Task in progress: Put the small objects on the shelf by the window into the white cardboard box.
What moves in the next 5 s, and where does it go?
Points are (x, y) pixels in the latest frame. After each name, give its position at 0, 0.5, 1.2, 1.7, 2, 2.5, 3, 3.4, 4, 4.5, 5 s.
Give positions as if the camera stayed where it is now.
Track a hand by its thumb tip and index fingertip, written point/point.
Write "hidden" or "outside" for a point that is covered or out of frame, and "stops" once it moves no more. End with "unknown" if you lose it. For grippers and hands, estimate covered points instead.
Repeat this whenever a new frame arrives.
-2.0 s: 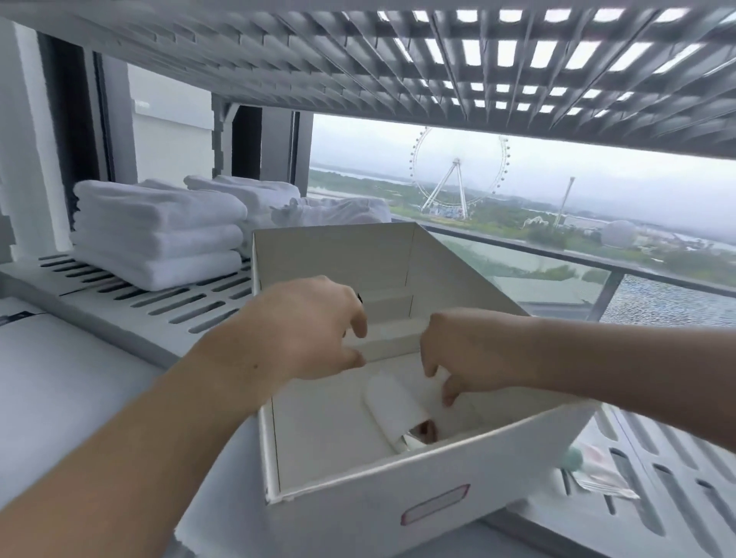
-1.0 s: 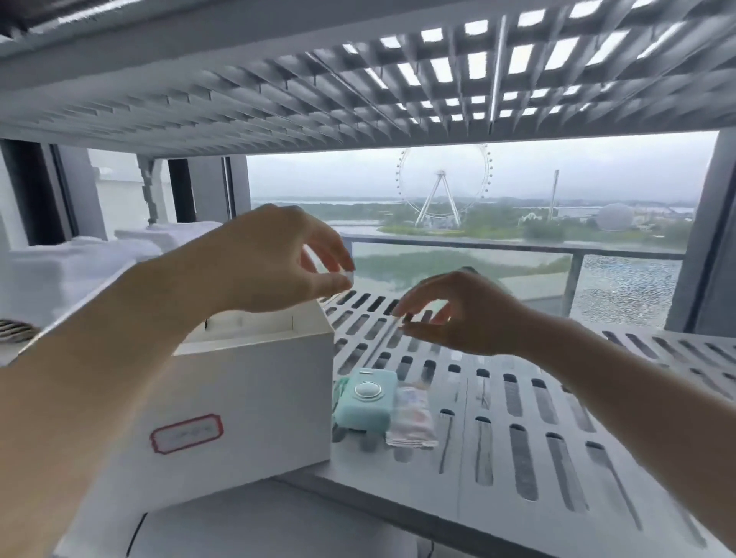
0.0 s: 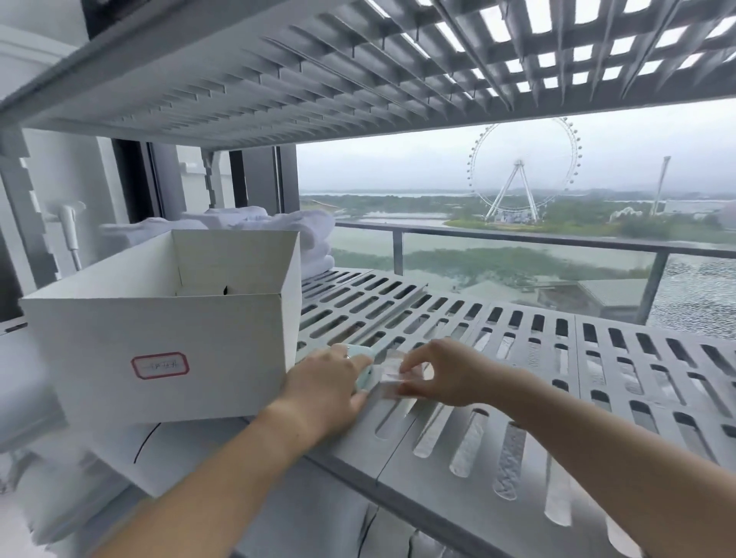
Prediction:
small pink packet: (397, 370) (403, 365) (216, 224) (153, 253) (160, 263) (204, 307) (201, 316) stops
mint green gadget with strap: (362, 365) (362, 365) (362, 365) (362, 365) (362, 365) (362, 365) (362, 365) (362, 365) (362, 365) (362, 365) (369, 389)
left hand: (371, 384)/(373, 352) (385, 374)/(380, 334) (174, 258)/(183, 241) (162, 240)/(171, 231) (187, 242)/(196, 235) (197, 284)/(209, 273) (194, 290)/(207, 283) (195, 273)/(200, 269) (248, 261)/(272, 253) (366, 382)/(377, 362) (385, 388)/(384, 355)
right hand: (392, 388)/(402, 380) (405, 375)/(405, 378) (242, 214)/(229, 212) (185, 247)/(182, 257) (188, 267)/(186, 279) (264, 331)/(253, 324) (251, 326)/(259, 325) (216, 251)/(220, 244) (346, 324)/(344, 316) (395, 389)/(392, 376) (391, 392)/(390, 360)

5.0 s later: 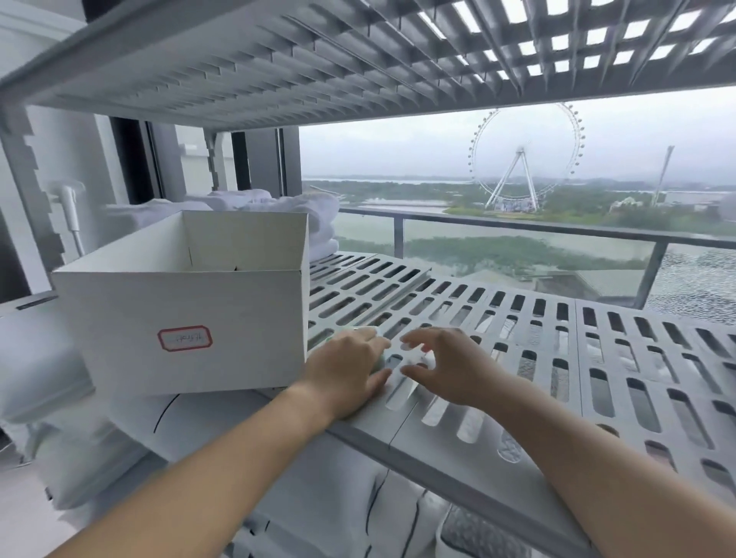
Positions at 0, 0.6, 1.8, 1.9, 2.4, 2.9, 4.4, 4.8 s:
mint green gadget with strap: (378, 364) (382, 369) (262, 195) (212, 193) (154, 226) (173, 244) (133, 291) (133, 291)
left hand: (395, 363)/(392, 332) (389, 396)/(382, 345) (172, 225)/(178, 226) (163, 218)/(170, 221) (181, 214)/(188, 211) (217, 229)/(221, 224) (210, 236)/(213, 235) (180, 239)/(179, 238)
right hand: (400, 367)/(398, 338) (422, 369)/(383, 347) (262, 208)/(259, 188) (218, 210)/(214, 187) (161, 240)/(174, 227) (175, 261)/(185, 252) (174, 265)/(200, 259) (185, 252)/(205, 244)

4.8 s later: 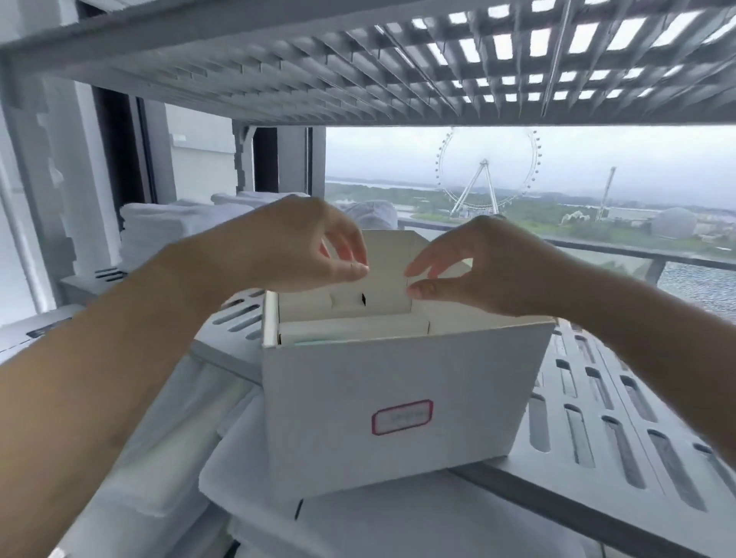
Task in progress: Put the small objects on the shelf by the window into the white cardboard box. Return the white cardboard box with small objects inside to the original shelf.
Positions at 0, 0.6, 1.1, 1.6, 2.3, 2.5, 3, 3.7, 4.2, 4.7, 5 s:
white cardboard box with red label: (397, 368) (397, 368) (386, 356) (366, 361) (44, 530) hidden hidden hidden hidden hidden hidden
left hand: (376, 272)/(370, 269) (446, 303)/(411, 323) (448, 375)/(396, 351) (402, 419)/(367, 371) unknown
right hand: (403, 293)/(401, 278) (460, 306)/(444, 325) (443, 362)/(457, 342) (407, 417)/(433, 354) outside unknown

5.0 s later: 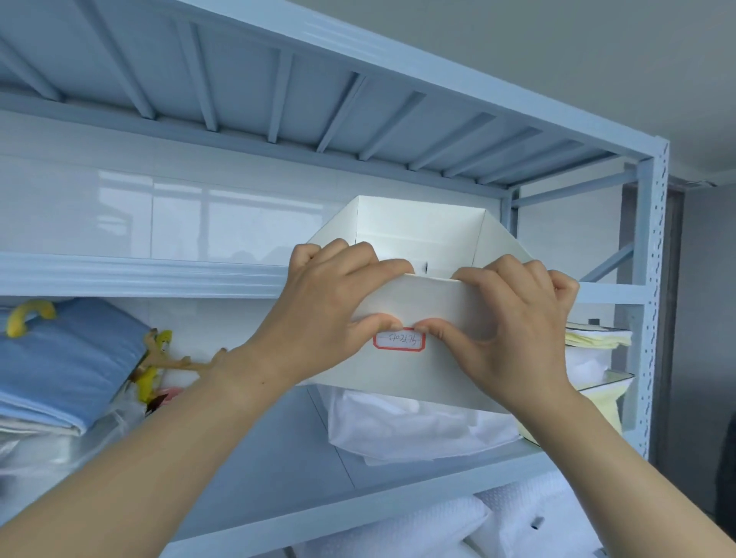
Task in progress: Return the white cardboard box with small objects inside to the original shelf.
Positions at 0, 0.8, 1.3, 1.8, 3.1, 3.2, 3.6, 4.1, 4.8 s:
white cardboard box with red label: (412, 299) (170, 238) (161, 219) (161, 208) outside outside outside outside outside
left hand: (401, 316)/(405, 269) (178, 258)/(184, 207) (155, 213)/(151, 155) (165, 243)/(165, 200) outside outside outside outside outside
right hand: (419, 312)/(454, 281) (196, 259)/(235, 231) (182, 207)/(214, 162) (167, 248)/(178, 199) outside outside outside outside outside

